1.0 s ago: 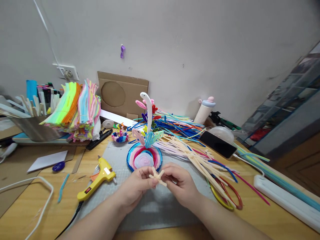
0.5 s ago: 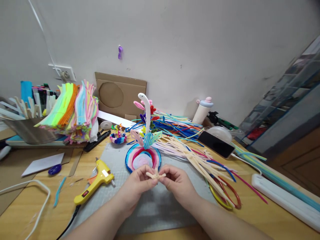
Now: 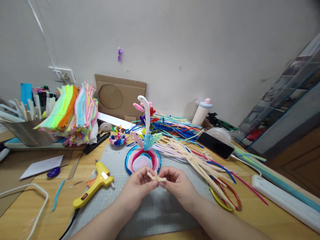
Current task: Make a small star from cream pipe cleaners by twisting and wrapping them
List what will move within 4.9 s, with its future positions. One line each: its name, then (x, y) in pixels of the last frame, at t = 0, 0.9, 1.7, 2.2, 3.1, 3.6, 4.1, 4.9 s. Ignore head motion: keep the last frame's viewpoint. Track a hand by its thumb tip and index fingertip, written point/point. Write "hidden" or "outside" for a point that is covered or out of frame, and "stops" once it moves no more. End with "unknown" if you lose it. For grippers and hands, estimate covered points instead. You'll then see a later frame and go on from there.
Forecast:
left hand: (161, 181)/(156, 178) (160, 182)/(158, 181) (161, 179)/(155, 181) (157, 177)/(156, 180) (159, 179)/(154, 179) (166, 191)/(158, 178) (163, 185)/(158, 186) (157, 174)/(157, 179)
right hand: (160, 182)/(160, 180) (159, 183)/(160, 181) (161, 181)/(163, 180) (162, 185)/(160, 189) (162, 181)/(161, 182) (163, 176)/(164, 178) (159, 183)/(160, 185) (161, 184)/(163, 183)

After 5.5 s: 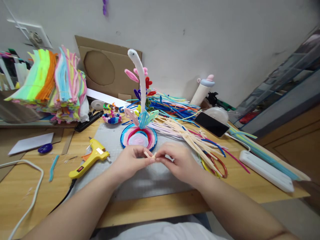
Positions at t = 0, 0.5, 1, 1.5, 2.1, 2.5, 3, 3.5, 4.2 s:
small cream pipe cleaner star: (151, 157) (151, 153) (154, 150) (153, 153) (154, 157) (152, 153) (150, 150) (153, 156) (149, 150)
left hand: (156, 160)/(153, 162) (151, 150)/(152, 154) (155, 152)/(151, 151) (155, 154)/(152, 154) (157, 158)/(154, 159) (157, 156)/(155, 150) (152, 150)/(147, 150) (156, 159)/(152, 154) (153, 150)/(149, 150)
right hand: (159, 159)/(155, 160) (157, 157)/(154, 157) (155, 155)/(154, 154) (154, 156)/(154, 155) (155, 158)/(156, 160) (155, 152)/(154, 154) (155, 158)/(153, 151) (157, 160)/(155, 159) (158, 157)/(153, 158)

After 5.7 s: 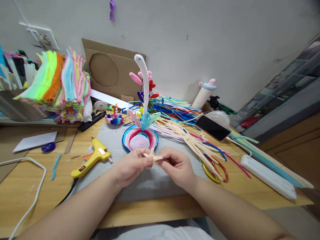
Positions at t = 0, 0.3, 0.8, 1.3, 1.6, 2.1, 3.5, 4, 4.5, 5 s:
small cream pipe cleaner star: (153, 157) (153, 157) (152, 154) (151, 153) (151, 154) (154, 161) (154, 158) (152, 155) (152, 164) (152, 164)
left hand: (155, 158)/(151, 161) (158, 159)/(151, 159) (158, 155)/(153, 161) (153, 149)/(152, 153) (157, 153)/(152, 158) (156, 161)/(152, 161) (157, 157)/(152, 162) (154, 151)/(152, 155) (159, 166)/(153, 168) (158, 161)/(154, 166)
right hand: (159, 161)/(158, 162) (157, 159)/(159, 161) (158, 156)/(158, 159) (155, 161)/(157, 161) (157, 164)/(153, 165) (157, 160)/(157, 159) (161, 156)/(161, 157) (156, 160)/(158, 162) (157, 165)/(157, 166) (157, 169)/(155, 172)

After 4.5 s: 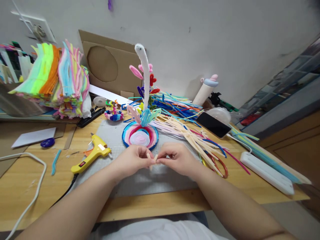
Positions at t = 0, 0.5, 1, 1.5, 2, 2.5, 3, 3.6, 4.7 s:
small cream pipe cleaner star: (152, 160) (153, 160) (153, 156) (152, 148) (152, 151) (153, 152) (153, 153) (156, 160) (153, 158)
left hand: (160, 162)/(153, 164) (159, 157)/(155, 162) (155, 152)/(155, 157) (154, 146)/(150, 150) (157, 154)/(156, 152) (154, 152)/(154, 155) (153, 149)/(150, 154) (158, 162)/(154, 162) (157, 155)/(154, 159)
right hand: (157, 161)/(157, 162) (157, 165)/(156, 168) (157, 155)/(155, 157) (156, 152)/(153, 154) (155, 153)/(151, 154) (159, 155)/(156, 157) (160, 156)/(158, 159) (158, 161)/(161, 161) (165, 164)/(156, 164)

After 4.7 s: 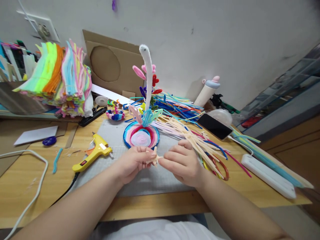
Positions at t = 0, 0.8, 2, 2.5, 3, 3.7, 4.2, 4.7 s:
small cream pipe cleaner star: (155, 158) (154, 150) (153, 152) (153, 150) (156, 152) (155, 150) (153, 150) (152, 148)
long cream pipe cleaner: hidden hidden hidden hidden hidden hidden (203, 136) (191, 152)
left hand: (158, 155)/(155, 159) (158, 149)/(152, 151) (155, 149)/(155, 152) (155, 149)/(154, 150) (158, 151)/(156, 151) (157, 148)/(153, 152) (156, 145)/(150, 151) (155, 144)/(147, 150)
right hand: (166, 164)/(158, 164) (159, 155)/(157, 159) (159, 154)/(160, 157) (159, 154)/(159, 157) (162, 149)/(164, 154) (174, 133)/(173, 132) (179, 124)/(175, 123) (159, 142)/(158, 144)

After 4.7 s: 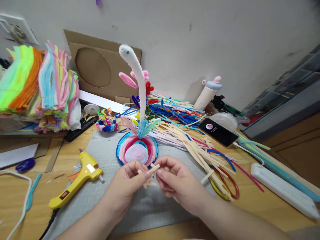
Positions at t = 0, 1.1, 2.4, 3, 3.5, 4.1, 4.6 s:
small cream pipe cleaner star: (149, 175) (147, 180) (149, 181) (150, 181) (142, 185) (142, 178) (143, 184)
long cream pipe cleaner: (200, 183) (197, 185) (203, 182) (191, 209) (196, 178) (196, 180) (191, 170)
left hand: (154, 170)/(143, 177) (153, 174)/(153, 174) (153, 178)/(157, 177) (147, 182)/(155, 185) (146, 186)/(148, 190) (145, 180)/(147, 186) (144, 181)/(148, 186)
right hand: (158, 169)/(156, 169) (155, 166)/(156, 172) (155, 175)/(162, 177) (158, 181)/(159, 181) (157, 188)/(159, 193) (155, 184)/(160, 187) (155, 190)/(162, 192)

